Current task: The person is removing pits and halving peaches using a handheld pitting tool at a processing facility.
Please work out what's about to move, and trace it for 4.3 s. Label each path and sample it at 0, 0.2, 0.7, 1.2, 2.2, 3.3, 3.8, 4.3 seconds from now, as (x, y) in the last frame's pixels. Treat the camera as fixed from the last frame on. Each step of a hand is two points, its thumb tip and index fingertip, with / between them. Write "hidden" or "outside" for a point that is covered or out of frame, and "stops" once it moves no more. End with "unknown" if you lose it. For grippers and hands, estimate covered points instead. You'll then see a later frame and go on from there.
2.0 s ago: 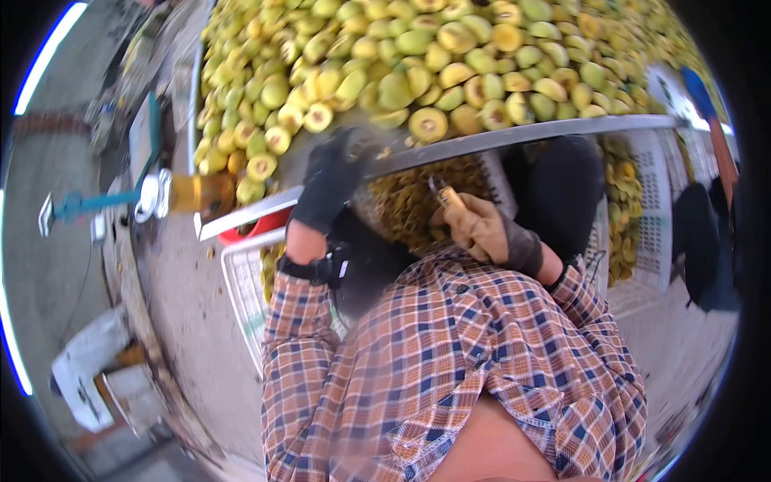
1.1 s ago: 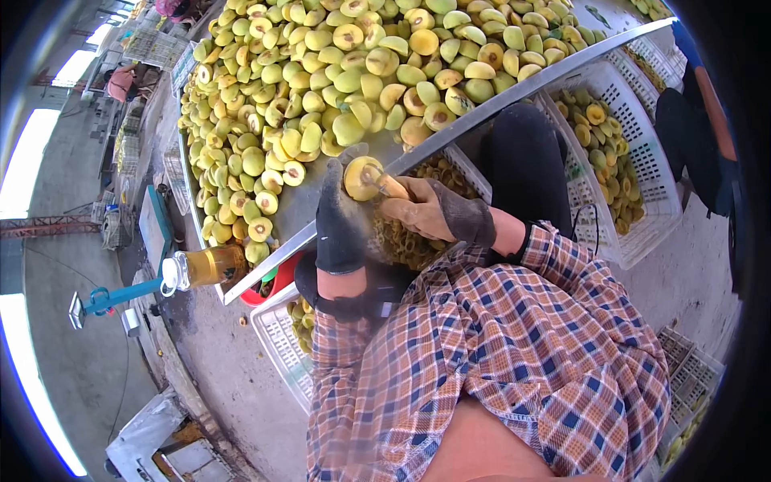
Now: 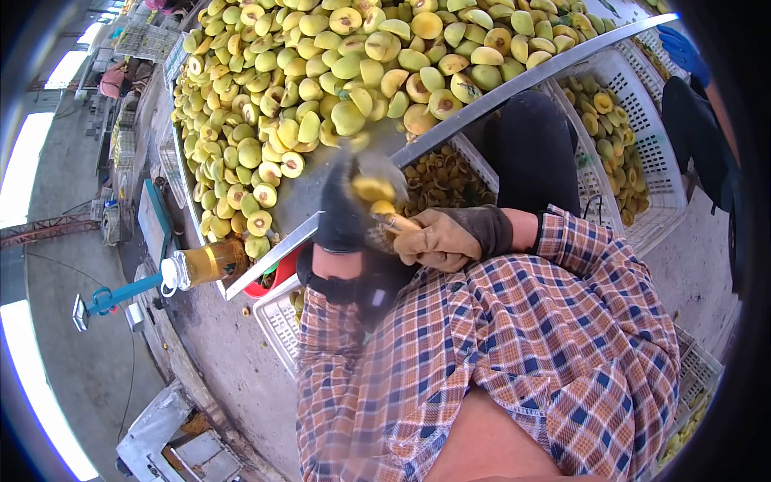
wooden-handled pitting tool: (398, 221) (425, 188) (399, 170) (393, 184) (413, 206) (386, 184) (404, 200) (390, 224)
yellow-green peach half: (373, 189) (367, 190) (353, 192) (377, 211) (294, 290) hidden hidden hidden
yellow-green peach half: hidden (351, 141) (361, 159) (376, 179) (286, 267) hidden hidden hidden
yellow-green peach half: hidden hidden hidden (367, 150) (367, 150) (356, 176) (383, 194) (370, 203)
left hand: (349, 149)/(371, 168) (335, 151)/(327, 147) (339, 153)/(350, 136) (352, 173)/(366, 157) (259, 265)/(284, 252) (334, 171)/(347, 152) (363, 168)/(381, 170) (351, 176)/(385, 169)
right hand: (407, 244)/(419, 262) (430, 187)/(427, 222) (416, 174)/(412, 211) (399, 192)/(402, 217) (420, 216)/(425, 230) (388, 212)/(387, 210) (410, 213)/(405, 202) (394, 244)/(404, 259)

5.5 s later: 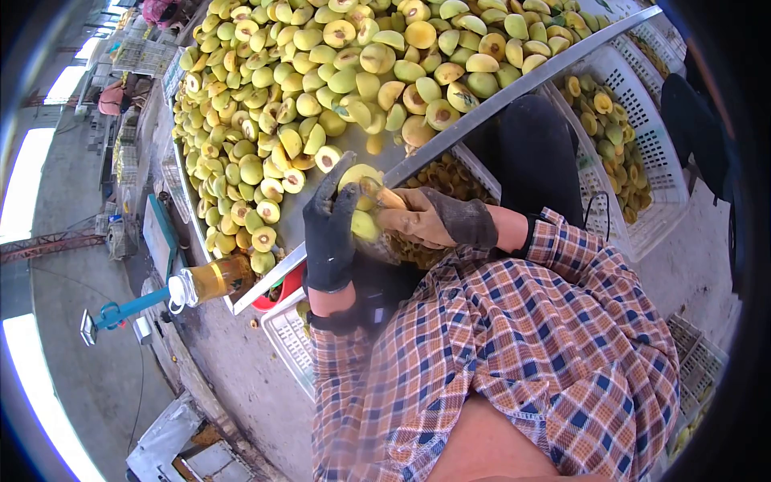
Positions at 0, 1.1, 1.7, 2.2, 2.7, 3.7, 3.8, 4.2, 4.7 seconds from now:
wooden-handled pitting tool: (385, 196) (411, 217) (404, 208) (368, 202) (375, 200) (384, 209) (386, 215) (390, 222) (385, 238)
yellow-green peach half: (365, 225) (321, 293) hidden hidden hidden hidden hidden hidden hidden
yellow-green peach half: (359, 184) (313, 259) hidden hidden hidden hidden hidden hidden hidden
yellow-green peach half: (328, 158) (328, 158) (340, 170) (350, 181) (351, 194) (357, 205) (360, 208) (367, 209) (366, 217)
left hand: (354, 187)/(352, 160) (281, 249)/(312, 244) (344, 156)/(322, 139) (347, 188)/(319, 163) (332, 191)/(341, 174) (324, 185)/(356, 178) (324, 181)/(362, 182) (325, 174)/(370, 190) (358, 195)/(385, 190)
right hand: (381, 219)/(384, 225) (407, 237)/(417, 239) (400, 231)/(415, 240) (362, 225)/(368, 224) (375, 227)/(375, 211) (380, 237)/(371, 239) (383, 242)/(372, 245) (383, 250)/(391, 258) (396, 254)/(419, 260)

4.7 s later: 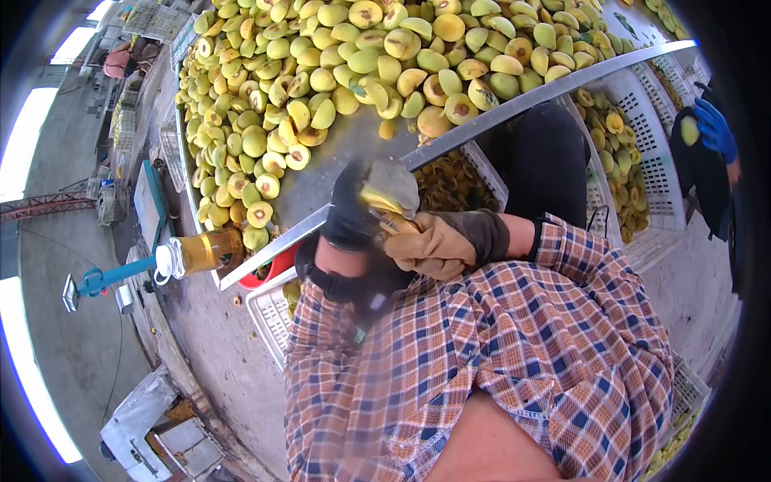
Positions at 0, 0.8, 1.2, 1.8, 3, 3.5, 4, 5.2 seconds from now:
wooden-handled pitting tool: (395, 223) (421, 191) (380, 178) (391, 205) (414, 219) (414, 211) (396, 194) (387, 217)
yellow-green peach half: (379, 199) (292, 175) (361, 205) (372, 226) hidden hidden hidden hidden
yellow-green peach half: (298, 157) (286, 146) (356, 169) (370, 190) hidden hidden hidden hidden
yellow-green peach half: hidden hidden hidden hidden hidden hidden (311, 166) (381, 203)
left hand: (374, 176)/(401, 175) (289, 150)/(282, 135) (359, 179)/(346, 154) (353, 188)/(368, 176) (251, 319)/(270, 321) (295, 153)/(267, 139) (289, 158)/(309, 144) (366, 155)/(380, 197)
right hand: (404, 240)/(427, 248) (420, 211)/(427, 225) (380, 203)/(377, 203) (390, 224)/(407, 247) (426, 241)/(418, 239) (417, 226)/(417, 233) (405, 201)/(406, 230) (395, 225)/(407, 258)

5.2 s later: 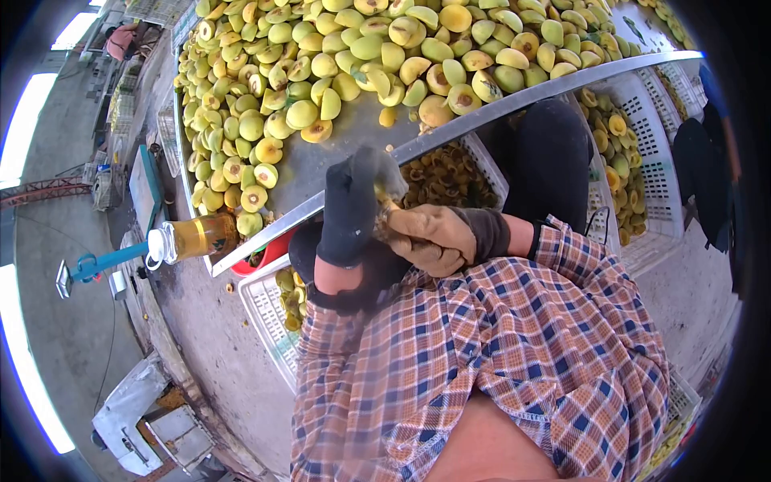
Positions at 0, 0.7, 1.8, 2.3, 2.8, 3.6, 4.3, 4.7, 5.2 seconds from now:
wooden-handled pitting tool: (388, 207) (421, 195) (398, 176) (393, 210) (416, 200) (398, 180) (394, 177) (387, 184) (381, 214)
yellow-green peach half: (383, 193) hidden (348, 178) (376, 216) hidden hidden hidden hidden hidden
yellow peach half: (317, 130) (316, 129) (385, 153) (395, 184) hidden hidden hidden hidden hidden
yellow-green peach half: (302, 114) (302, 114) (302, 114) (302, 114) (302, 114) (290, 149) (369, 170) (363, 175) (369, 194)
left hand: (370, 143)/(382, 186) (311, 141)/(307, 138) (381, 164)/(368, 136) (369, 154)/(397, 154) (234, 301)/(252, 302) (273, 153)/(278, 132) (340, 162)/(367, 144) (323, 165)/(345, 137) (343, 147)/(384, 160)
right hand: (396, 217)/(407, 251) (426, 214)/(431, 223) (408, 202)/(397, 207) (415, 230)/(417, 256) (422, 217)/(422, 222) (409, 192)/(409, 215) (398, 190)/(401, 206) (400, 196)/(402, 234) (400, 211)/(408, 257)

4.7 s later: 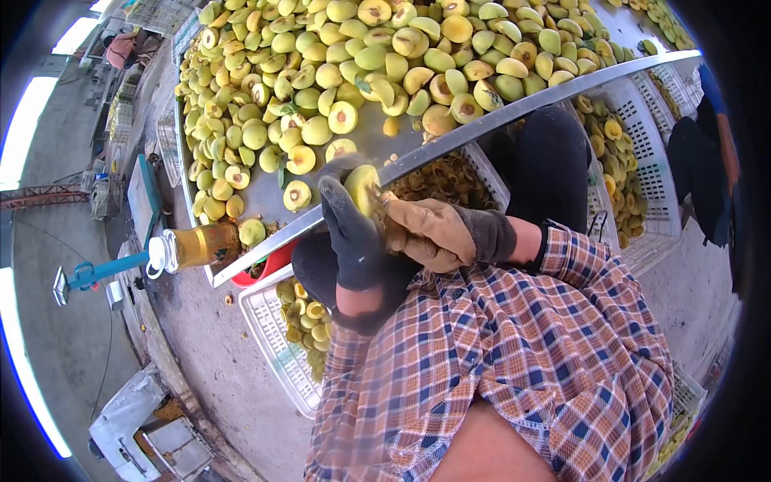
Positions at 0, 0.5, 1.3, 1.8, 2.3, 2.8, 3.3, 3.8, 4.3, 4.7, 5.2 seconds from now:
wooden-handled pitting tool: (385, 199) (381, 228) (411, 219) (371, 185) (380, 199) (392, 208) (389, 217) (387, 211) (389, 219) (391, 237) (413, 213)
yellow-green peach half: (363, 189) (368, 208) hidden hidden (360, 226) (337, 229) (370, 242) (369, 235) (378, 238) (361, 248) hidden
yellow-green peach half: (296, 195) (296, 195) (298, 195) (347, 176) (358, 189) (363, 197) (370, 204) (369, 197) (381, 199) (363, 205) hidden
left hand: (324, 180)/(345, 152) (343, 163)/(382, 176) (304, 201)/(287, 189) (352, 187)/(338, 167) (355, 197)/(354, 180) (359, 210)/(347, 181) (352, 198)/(366, 180) (344, 187)/(359, 176) (366, 192)/(383, 188) (339, 177)/(376, 184) (261, 332)/(271, 331)
right hand: (398, 210)/(401, 247) (399, 225)/(407, 269) (411, 224)/(410, 237) (385, 202)/(370, 199) (387, 217)/(388, 220) (399, 230)/(405, 244) (392, 236)/(397, 251) (390, 232)/(401, 242) (405, 238)/(421, 253) (409, 250)/(414, 269) (420, 225)/(421, 235)

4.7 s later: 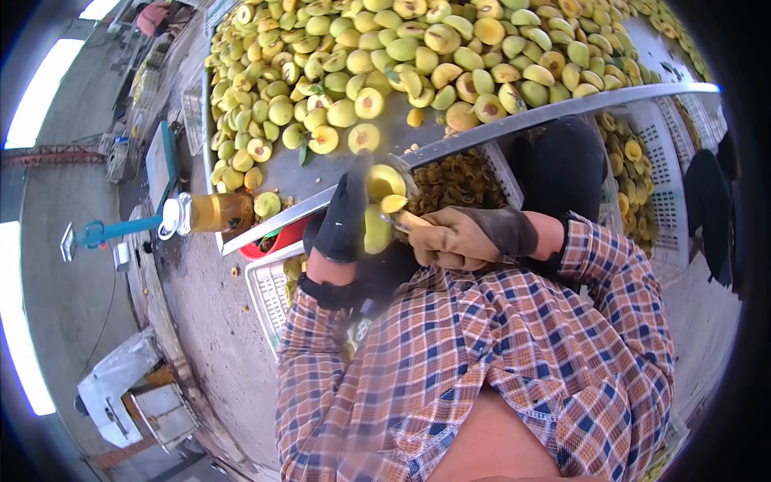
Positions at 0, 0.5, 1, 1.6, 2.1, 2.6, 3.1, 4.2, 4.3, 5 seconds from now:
wooden-handled pitting tool: (407, 221) (430, 201) (437, 200) (407, 163) (404, 192) (440, 199) (393, 165) (440, 195) (439, 198) (478, 190)
yellow-green peach half: (364, 139) (364, 139) (365, 141) (384, 155) (388, 170) hidden hidden (297, 293) hidden hidden
yellow peach half: (323, 140) (323, 140) (323, 140) (323, 140) (323, 140) (316, 144) (367, 144) (283, 266) (276, 309) hidden
left hand: (365, 155)/(399, 167) (264, 304)/(273, 305) (373, 147)/(350, 127) (358, 138)/(384, 130) (372, 145)/(377, 143) (312, 152)/(298, 143) (366, 153)/(355, 146) (279, 271)/(274, 248) (276, 315)/(271, 296) (313, 120)/(308, 98)
right hand: (424, 236)/(426, 255) (436, 214)/(435, 225) (439, 213)/(441, 218) (407, 183)/(405, 197) (418, 211)/(426, 238) (444, 212)/(450, 217) (396, 184)/(395, 196) (444, 212)/(446, 216) (446, 216)/(449, 220) (475, 212)/(476, 219)

